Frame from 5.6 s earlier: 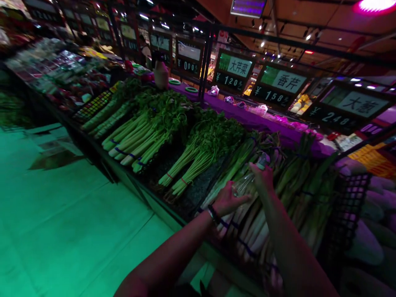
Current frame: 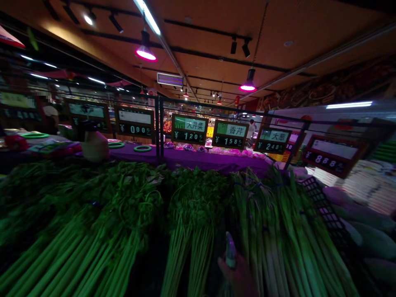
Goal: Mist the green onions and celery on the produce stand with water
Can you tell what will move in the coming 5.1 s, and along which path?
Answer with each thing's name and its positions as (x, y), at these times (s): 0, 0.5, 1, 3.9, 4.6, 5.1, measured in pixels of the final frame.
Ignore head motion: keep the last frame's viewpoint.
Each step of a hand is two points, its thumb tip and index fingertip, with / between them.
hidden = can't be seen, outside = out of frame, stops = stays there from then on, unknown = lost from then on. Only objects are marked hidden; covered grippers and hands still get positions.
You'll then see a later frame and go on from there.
clear spray bottle: (231, 271) outside outside (180, 207) outside outside
right hand: (218, 260)/(223, 264) (243, 296)/outside (223, 281)/(227, 285) (177, 191)/(183, 195) (191, 283)/outside (198, 265)/(206, 276)

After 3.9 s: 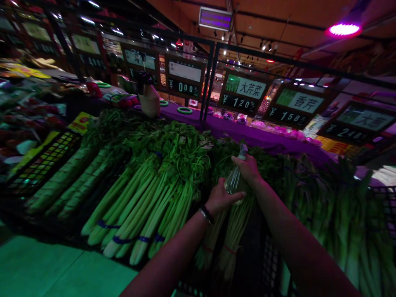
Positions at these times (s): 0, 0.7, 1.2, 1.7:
clear spray bottle: (235, 173) (250, 269) (255, 251) (256, 228)
left hand: (246, 195)/(230, 186) outside/(243, 270) outside/(249, 258) (265, 268)/(248, 235)
right hand: (233, 158)/(237, 163) (242, 235)/(246, 245) (249, 224)/(252, 233) (253, 208)/(255, 213)

